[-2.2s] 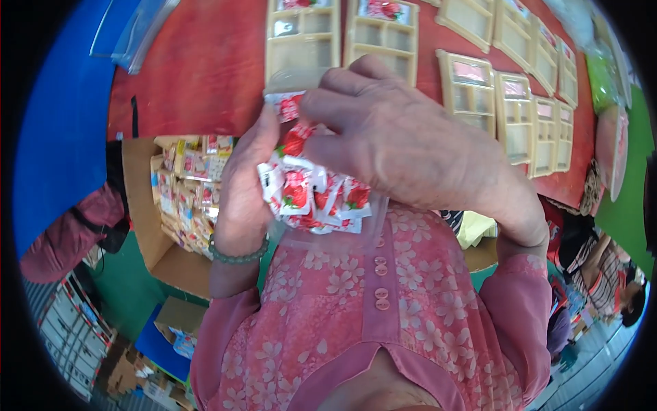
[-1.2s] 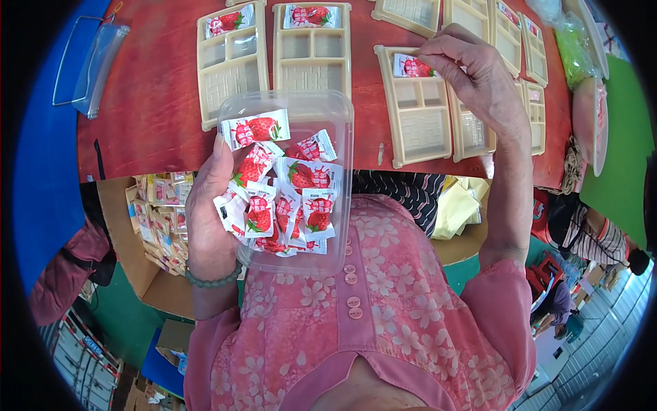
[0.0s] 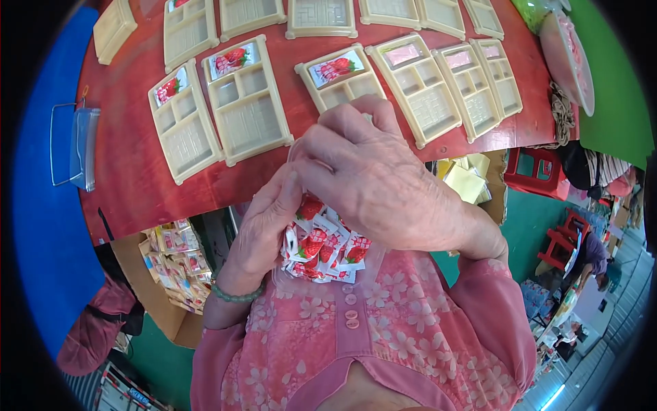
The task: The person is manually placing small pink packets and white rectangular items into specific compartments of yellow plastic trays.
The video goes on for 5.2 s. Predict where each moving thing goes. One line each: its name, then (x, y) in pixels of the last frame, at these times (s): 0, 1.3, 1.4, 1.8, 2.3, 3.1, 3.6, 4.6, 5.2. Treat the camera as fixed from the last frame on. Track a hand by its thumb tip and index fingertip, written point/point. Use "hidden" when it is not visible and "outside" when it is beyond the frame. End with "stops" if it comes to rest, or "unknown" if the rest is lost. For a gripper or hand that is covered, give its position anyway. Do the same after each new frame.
clear plastic tub of strawberry packets: (326, 228) (330, 209) (318, 224) (353, 246) (362, 215) (355, 201) (360, 199) (358, 226) (359, 213)
strawberry packet: hidden hidden hidden hidden (458, 155) (447, 65) (442, 66) (459, 76) (459, 76)
strawberry packet: hidden hidden hidden hidden (341, 182) (332, 172) (336, 168) (345, 184) (463, 92)
left hand: (287, 171)/(324, 152) (292, 165)/(327, 149) (265, 170)/(319, 140) (302, 164)/(354, 163) (313, 164)/(352, 152) (298, 157)/(330, 135) (302, 148)/(335, 132) (316, 166)/(353, 157) (313, 153)/(347, 160)
right hand: (333, 191)/(315, 171) (395, 98)/(383, 78) (362, 192)/(341, 159) (331, 243)/(324, 226) (436, 165)/(432, 137) (450, 61)/(442, 55) (466, 77)/(446, 67) (376, 196)/(358, 185) (483, 102)/(476, 80)

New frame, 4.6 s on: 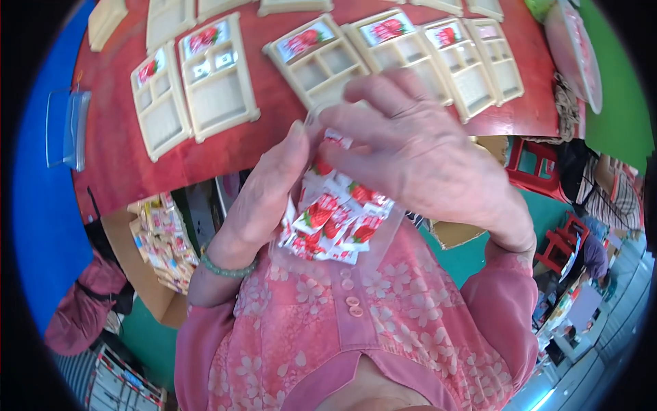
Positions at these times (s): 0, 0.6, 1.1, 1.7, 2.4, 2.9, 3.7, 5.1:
clear plastic tub of strawberry packets: (341, 200) (344, 188) (328, 189) (324, 181) (190, 167) (113, 117) (103, 64) (86, 61)
strawberry packet: (331, 152) (481, 58) (489, 35) (492, 34) stops
left hand: (289, 122)/(341, 123) (292, 113)/(338, 129) (260, 119)/(319, 128) (293, 119)/(330, 108) (108, 158)/(148, 127) (71, 115)/(96, 102) (70, 68)/(80, 66) (118, 122)/(113, 111)
right hand: (366, 168)/(345, 154) (494, 73)/(485, 46) (506, 51)/(498, 29) (503, 67)/(495, 40) (519, 58)/(511, 36) (537, 106)/(534, 93) (529, 123)/(531, 109) unknown

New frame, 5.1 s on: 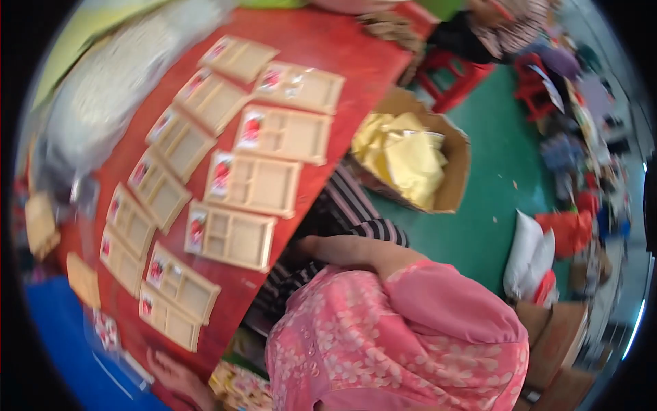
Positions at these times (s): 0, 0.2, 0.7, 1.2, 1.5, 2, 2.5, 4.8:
yellow compartment tray: (232, 236) (232, 236) (232, 236) (232, 236) (232, 236) (232, 236) (218, 235) (225, 228)
yellow compartment tray: (254, 184) (254, 184) (254, 184) (254, 184) (254, 184) (254, 184) (241, 189) (251, 196)
yellow compartment tray: (300, 87) (300, 87) (300, 87) (300, 87) (300, 87) (286, 91) (296, 92) (298, 100)
left hand: (157, 357)/(148, 352) (166, 364)/(156, 359) (171, 372)/(160, 368) (164, 361)/(154, 356) (158, 362)/(151, 355) (196, 326)/(180, 319) (296, 244)/(265, 211) (286, 258)/(260, 233)

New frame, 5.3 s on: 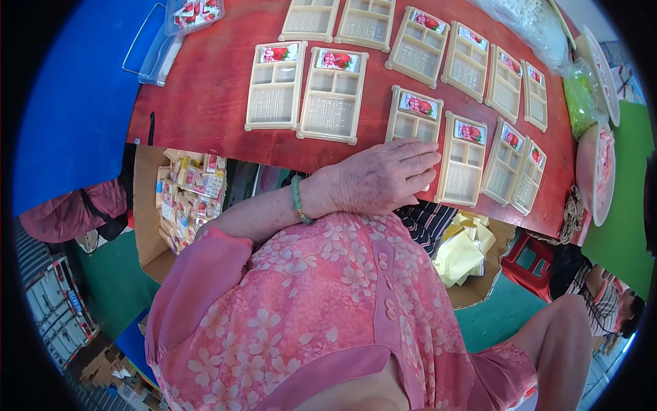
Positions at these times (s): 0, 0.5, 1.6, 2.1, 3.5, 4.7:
yellow compartment tray: (462, 160) (462, 160) (456, 151) (455, 145) (467, 146) (467, 146)
left hand: (408, 202)/(433, 175) (404, 187)/(422, 170) (412, 195)/(438, 167) (413, 189)/(438, 162) outside (522, 85)/(516, 70)

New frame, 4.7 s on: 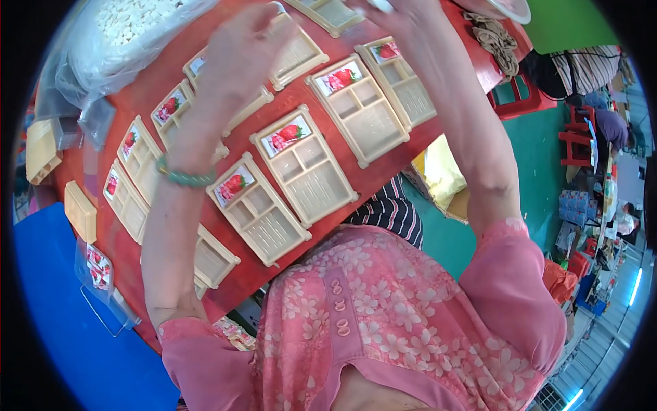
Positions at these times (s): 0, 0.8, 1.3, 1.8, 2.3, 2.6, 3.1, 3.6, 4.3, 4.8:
yellow compartment tray: (305, 166) (305, 166) (305, 166) (305, 166) (305, 166) (296, 156) (290, 171) (293, 165) stops
yellow compartment tray: (358, 109) (358, 109) (358, 109) (358, 109) (358, 109) (345, 95) (337, 80) hidden hidden (350, 84)
handful of white marshmallows: (380, 5) (429, 72) (421, 80) (453, 72) (420, 95) (352, 125) hidden hidden hidden (350, 109)
left hand: (281, 25)/(269, 15) (409, 118)/(399, 65) (404, 111)/(398, 60) (414, 117)/(398, 66) (372, 143)/(362, 74) (344, 196)/(324, 138) (300, 213)/(278, 161) (128, 27)/(120, 20) (131, 71)/(117, 54) (198, 150)/(186, 114)
right hand: outside (406, 58)/(412, 60) (415, 60)/(415, 63) (466, 47)/(451, 65) (391, 86)/(392, 87) (333, 120)/(348, 112) (343, 132)/(340, 103) (138, 19)/(153, 2) (149, 0)/outside outside

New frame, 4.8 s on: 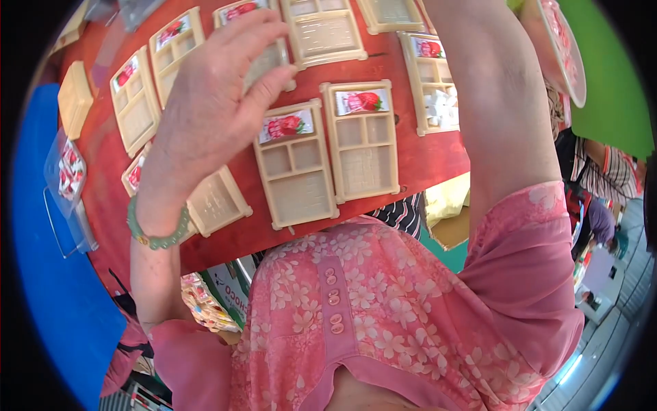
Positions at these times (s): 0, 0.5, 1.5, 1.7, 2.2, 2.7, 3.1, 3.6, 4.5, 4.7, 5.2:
yellow compartment tray: (295, 166) (295, 166) (295, 140) (295, 140) (294, 141) (297, 143) (297, 143) (297, 143) (296, 146) (302, 145) (298, 150)
handful of white marshmallows: hidden hidden (383, 147) (384, 146) (394, 150) (452, 126) (404, 161) (455, 154) (314, 171) (320, 170) (320, 170)
left hand: (275, 67)/(284, 23) (300, 198)/(293, 148) (359, 187)/(354, 150) (360, 187)/(353, 146) (365, 186)/(367, 153) (364, 186)/(366, 146) (364, 187)/(370, 148) (347, 198)/(337, 142) (317, 203)/(290, 154) (318, 201)/(293, 151) (322, 204)/(295, 158)

